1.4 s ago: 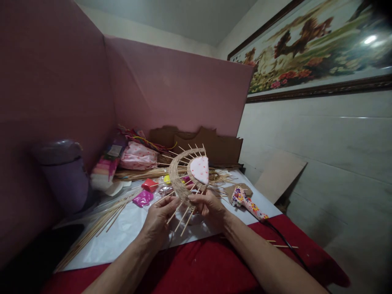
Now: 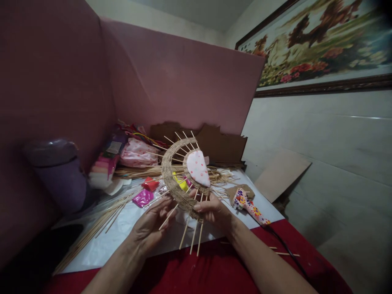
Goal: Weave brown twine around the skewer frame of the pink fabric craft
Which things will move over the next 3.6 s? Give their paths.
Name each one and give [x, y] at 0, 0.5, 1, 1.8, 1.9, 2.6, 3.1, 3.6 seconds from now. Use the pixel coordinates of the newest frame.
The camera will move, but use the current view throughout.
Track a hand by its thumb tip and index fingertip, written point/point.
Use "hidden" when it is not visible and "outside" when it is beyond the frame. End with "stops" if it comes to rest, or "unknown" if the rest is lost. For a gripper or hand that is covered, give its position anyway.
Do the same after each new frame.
twine-woven skewer fan with pink fabric center: [187, 177] [187, 179] [188, 177] [187, 176] [186, 177] [183, 178] [184, 179] [177, 186]
left hand: [175, 202]/[172, 198] [181, 208]/[183, 193] [172, 199]/[167, 209] [179, 198]/[178, 198] [178, 196]/[180, 198] [177, 197]/[177, 201] [169, 193]/[173, 190] [167, 190]/[171, 186]

